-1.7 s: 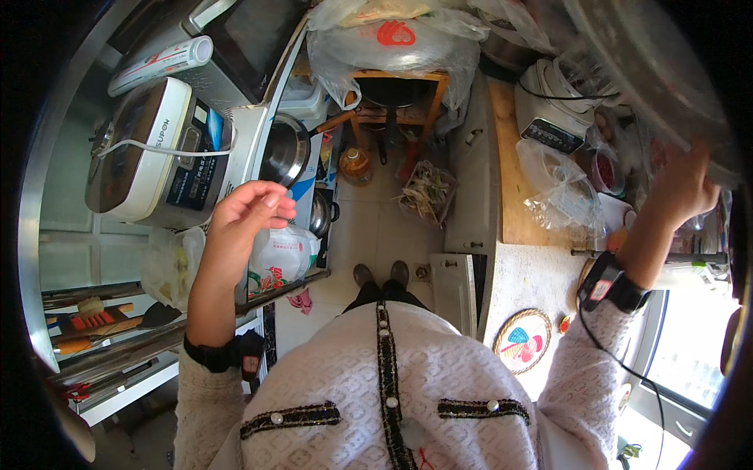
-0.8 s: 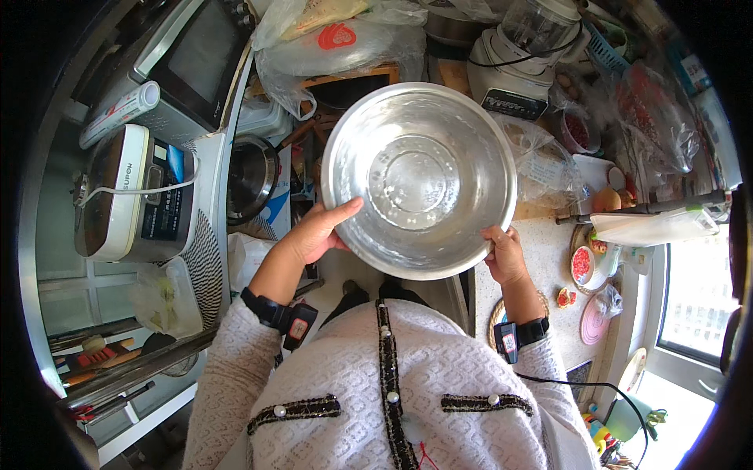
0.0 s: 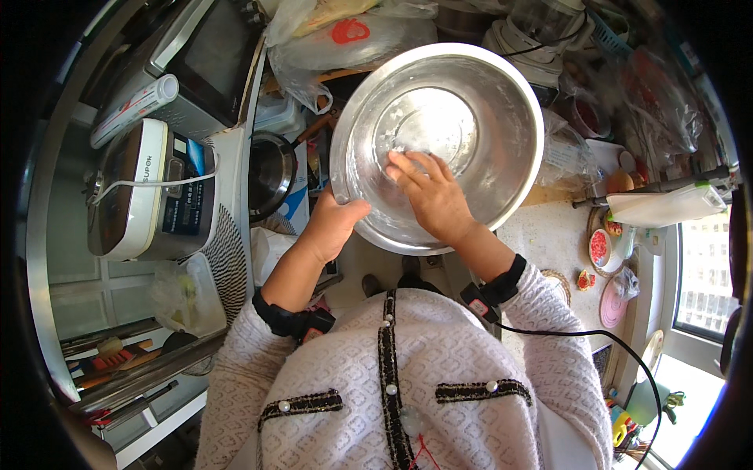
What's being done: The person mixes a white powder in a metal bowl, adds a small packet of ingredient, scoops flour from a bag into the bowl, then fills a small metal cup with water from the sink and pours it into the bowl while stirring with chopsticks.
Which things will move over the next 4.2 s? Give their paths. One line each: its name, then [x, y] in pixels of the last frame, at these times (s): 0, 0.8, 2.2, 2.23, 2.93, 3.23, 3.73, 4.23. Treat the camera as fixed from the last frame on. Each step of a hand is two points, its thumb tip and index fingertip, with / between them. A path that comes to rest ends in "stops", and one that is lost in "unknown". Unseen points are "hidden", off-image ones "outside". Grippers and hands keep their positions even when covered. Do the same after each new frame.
large stainless steel bowl: [437, 143] [459, 142] [461, 140] [462, 141] [509, 183] [510, 198] [506, 229] [524, 248]
left hand: [368, 205]/[368, 172] [375, 200]/[375, 159] [386, 198]/[387, 159] [387, 198]/[388, 160] [418, 222]/[428, 191] [428, 231]/[437, 199] [428, 259]/[443, 227] [448, 274]/[464, 244]
right hand: [413, 194]/[395, 173] [418, 140]/[431, 147] [421, 159]/[438, 155] [423, 159]/[440, 155] [453, 233]/[461, 233] [458, 263]/[455, 260] [495, 291]/[498, 282] [512, 290]/[517, 287]

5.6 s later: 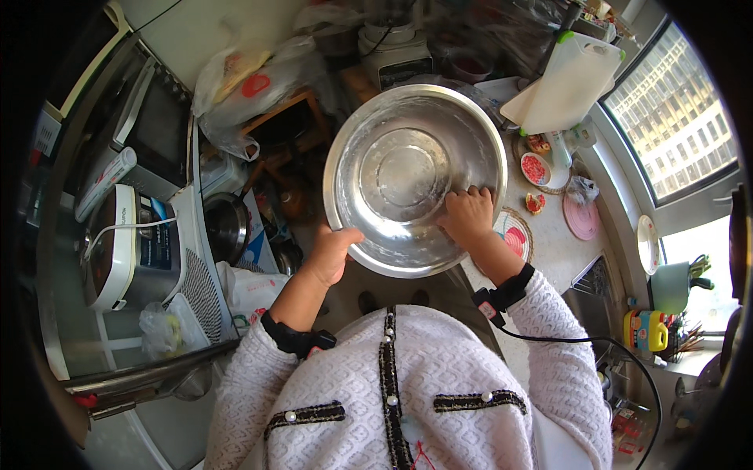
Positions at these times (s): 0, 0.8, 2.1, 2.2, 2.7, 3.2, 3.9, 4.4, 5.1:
large stainless steel bowl: [415, 180] [414, 185] [406, 188] [404, 188] [397, 169] [619, 276] [621, 306] [505, 200] [483, 194]
left hand: [360, 235]/[361, 211] [356, 239]/[357, 211] [352, 238]/[357, 217] [351, 238]/[355, 217] [346, 217]/[349, 196] [338, 189]/[349, 170] [291, 199]/[302, 184] [270, 232]/[275, 220] [257, 254]/[261, 244]
right hand: [447, 212]/[453, 207] [436, 208]/[451, 196] [382, 128]/[409, 139] [389, 128]/[410, 138] [468, 192]/[480, 187] [573, 285]/[569, 276] [577, 290]/[577, 277] [511, 257]/[510, 253] [508, 246]/[509, 244]

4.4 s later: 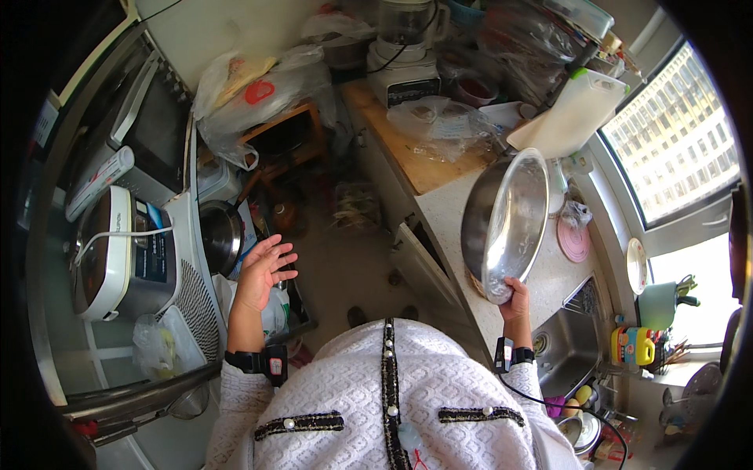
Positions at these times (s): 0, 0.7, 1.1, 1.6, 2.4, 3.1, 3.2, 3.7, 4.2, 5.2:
large stainless steel bowl: [506, 226] [484, 219] stops
white spouted sugar pouch: [579, 166] [579, 166] [579, 166] [579, 166] [579, 166] [579, 166] [579, 166] [575, 164] [608, 153] [386, 204]
left hand: [275, 250]/[279, 237] [260, 271]/[263, 260] unknown
right hand: [508, 279]/[507, 275] [505, 268]/[506, 266] [507, 266]/[508, 269] [506, 266]/[507, 268] [568, 236]/[572, 231] [600, 186]/[609, 192] [594, 183]/[604, 192] [583, 164]/[587, 170] [628, 167]/[624, 169] [416, 253]/[434, 210]

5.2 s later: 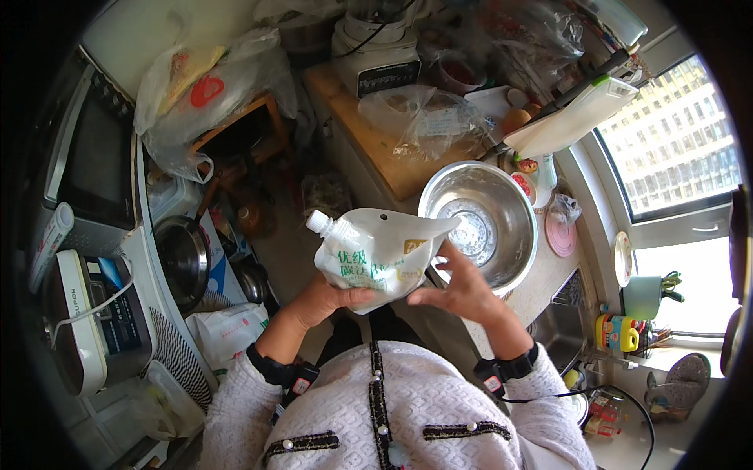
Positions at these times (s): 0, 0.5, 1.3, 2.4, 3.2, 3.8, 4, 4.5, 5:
white spouted sugar pouch: [376, 255] [509, 267] [566, 238] stops
small white bowl with blue flowers: hidden hidden hidden hidden hidden [415, 245] [411, 251] [342, 285] [367, 283]
white cabinet door: [407, 271] [407, 271] [395, 275] [374, 327] [387, 342] stops
left hand: [373, 296]/[376, 263] [379, 285]/[386, 264] [388, 259]/[390, 235] [358, 352]/[357, 343] [357, 347]/[357, 343] [356, 342]/[356, 340] [353, 340]/[351, 338] [326, 291]/[324, 289] [345, 285]/[353, 272]
right hand: [412, 297]/[428, 239] [490, 300]/[500, 282] [548, 249]/[552, 248] [389, 291]/[390, 290] [414, 249]/[407, 259] [414, 257]/[415, 261] [409, 261]/[409, 268] [363, 289]/[365, 296] [468, 334]/[476, 342]

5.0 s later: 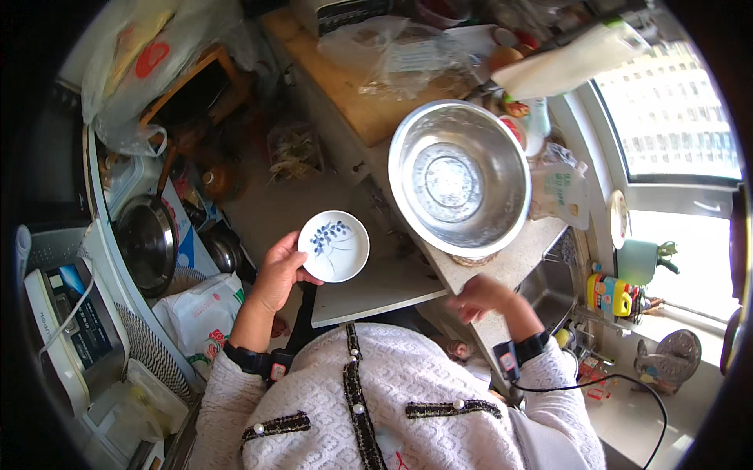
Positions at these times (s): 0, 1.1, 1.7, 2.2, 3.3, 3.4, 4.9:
white spouted sugar pouch: [559, 188] [577, 264] [518, 306] [504, 305] [497, 318] [497, 318] [506, 326]
small white bowl with blue flowers: [333, 246] [477, 263] [486, 261] stops
small white screw cap: hidden [570, 223] [496, 283] [470, 266] [456, 276] [456, 277] hidden
left hand: [307, 251]/[317, 233] [465, 261]/[466, 261] [493, 291]/[498, 278] [483, 256]/[472, 251] [469, 275]/[453, 279] [469, 278]/[453, 280] [383, 257]/[370, 259]
right hand: [454, 296]/[463, 305] [577, 268]/[574, 264] [522, 299]/[519, 295] [511, 297]/[507, 294] [506, 306]/[507, 300] [506, 306]/[506, 300] [512, 315]/[520, 324]

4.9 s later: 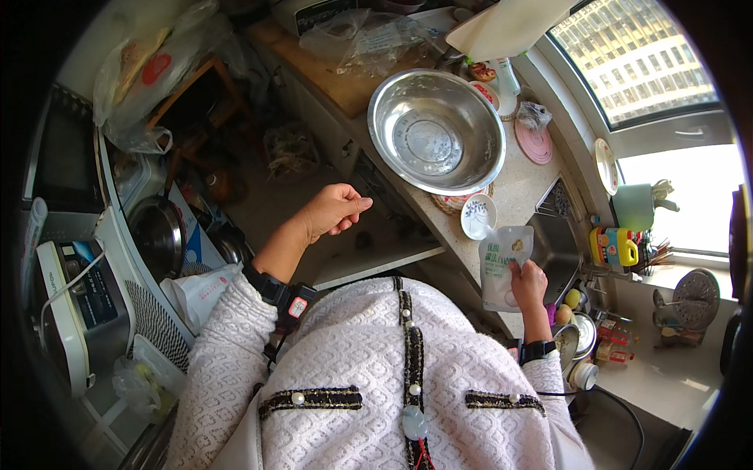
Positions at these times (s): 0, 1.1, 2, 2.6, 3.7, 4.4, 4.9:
white spouted sugar pouch: [505, 266] [510, 261] [509, 264] [512, 271] [488, 197] [494, 185] [489, 174]
small white screw cap: hidden hidden hidden [423, 197] [442, 156] [469, 137] [443, 135]
left hand: [371, 200]/[360, 206] [366, 201]/[356, 204] [394, 200]/[394, 200] [429, 191]/[429, 195] [450, 143]/[436, 157] [470, 138]/[476, 130] [469, 115]/[466, 98]
right hand: [513, 263]/[523, 273] [518, 257]/[529, 263] [517, 262]/[526, 267] [523, 275]/[522, 271] [506, 206]/[504, 203] [511, 193]/[505, 190] [505, 182]/[498, 180]

